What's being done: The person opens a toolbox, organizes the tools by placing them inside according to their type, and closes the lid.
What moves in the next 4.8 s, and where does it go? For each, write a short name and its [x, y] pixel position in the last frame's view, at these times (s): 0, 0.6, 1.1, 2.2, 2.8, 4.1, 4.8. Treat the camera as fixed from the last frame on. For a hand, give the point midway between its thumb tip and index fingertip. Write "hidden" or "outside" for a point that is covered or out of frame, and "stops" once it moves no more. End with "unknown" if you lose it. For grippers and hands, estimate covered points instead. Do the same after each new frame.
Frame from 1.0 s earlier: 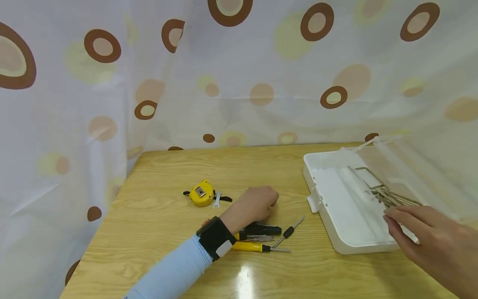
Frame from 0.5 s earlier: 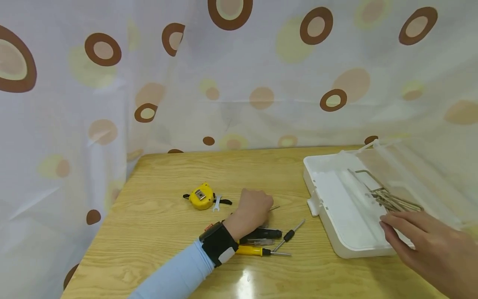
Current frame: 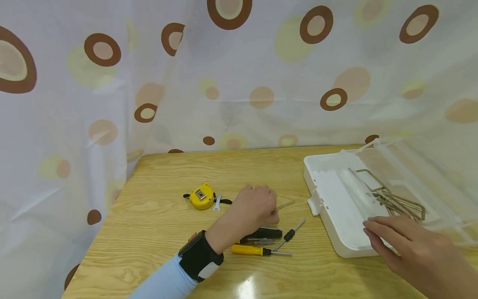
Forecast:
metal hex key: [282, 207] [309, 240] [314, 248] [366, 202] [392, 195] hidden hidden
left hand: [273, 207] [296, 231] [302, 237] [247, 233] [231, 244] [230, 250] [232, 242]
right hand: [369, 230] [334, 252] [331, 276] [385, 216] [403, 204] [388, 211] [367, 227]

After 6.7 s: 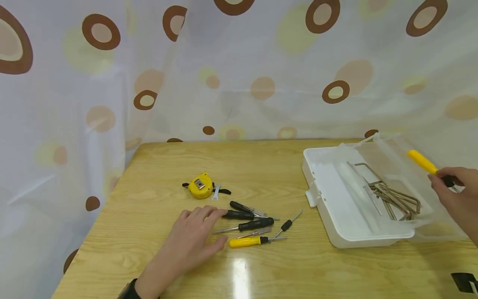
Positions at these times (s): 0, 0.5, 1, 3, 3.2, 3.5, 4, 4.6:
yellow-handled screwdriver: hidden [430, 178] [428, 166] stops
black-handled screwdriver: [255, 224] [255, 224] [255, 223] hidden hidden hidden [434, 169] [411, 164]
left hand: [233, 221] [235, 226] [233, 226] [248, 239] [248, 239] [245, 240] stops

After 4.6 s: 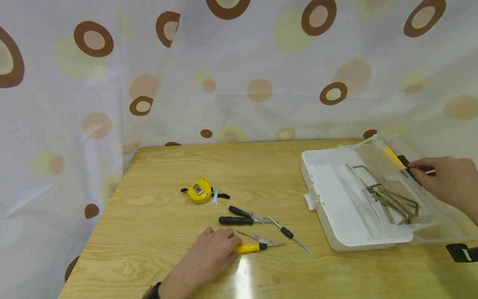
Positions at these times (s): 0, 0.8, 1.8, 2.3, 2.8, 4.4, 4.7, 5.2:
black-handled screwdriver: [409, 166] [402, 163] [419, 169] stops
yellow-handled screwdriver: [253, 248] [253, 240] [288, 250] [359, 193] [424, 173] [408, 171] stops
left hand: [245, 246] [245, 241] [272, 244] [268, 225] [261, 228] [239, 238] [242, 238] [246, 238]
right hand: [410, 168] [397, 157] [305, 258] [382, 200] [428, 181] unknown

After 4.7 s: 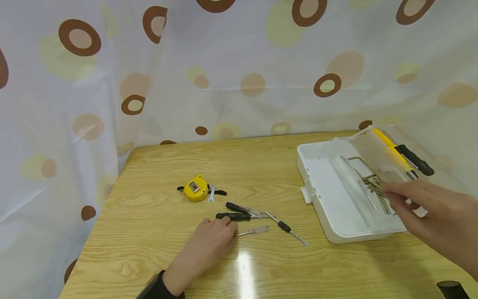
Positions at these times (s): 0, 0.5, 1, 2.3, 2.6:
small clear-handled screwdriver: [253, 231] [255, 231] [277, 226] [409, 140] [398, 140]
left hand: [240, 234] [244, 234] [260, 229] [235, 223] [234, 225]
right hand: [384, 193] [337, 225] [314, 232] [422, 148] [412, 148]

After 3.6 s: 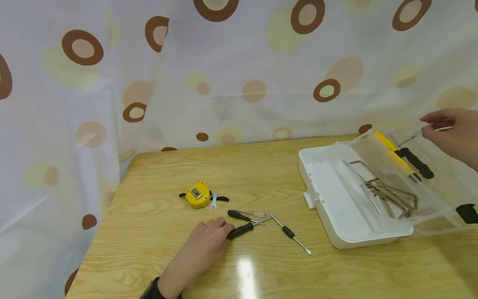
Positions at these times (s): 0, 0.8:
small clear-handled screwdriver: [413, 136] [393, 135]

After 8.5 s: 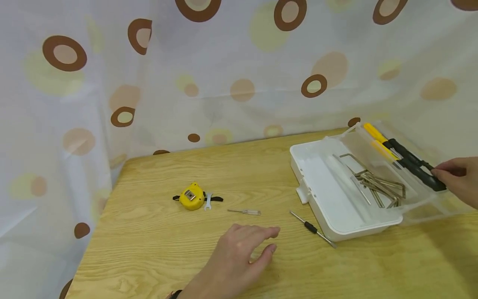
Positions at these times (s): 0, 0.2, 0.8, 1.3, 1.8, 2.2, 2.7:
small clear-handled screwdriver: [245, 212] [245, 212] [245, 212] [245, 212] [248, 211] [250, 218] [284, 230]
left hand: [282, 235] [282, 236] [276, 233] [247, 230] [247, 210] [246, 217] [271, 227]
right hand: [430, 168] [434, 168] [425, 159] [414, 164] [371, 199] [359, 210] [333, 233]

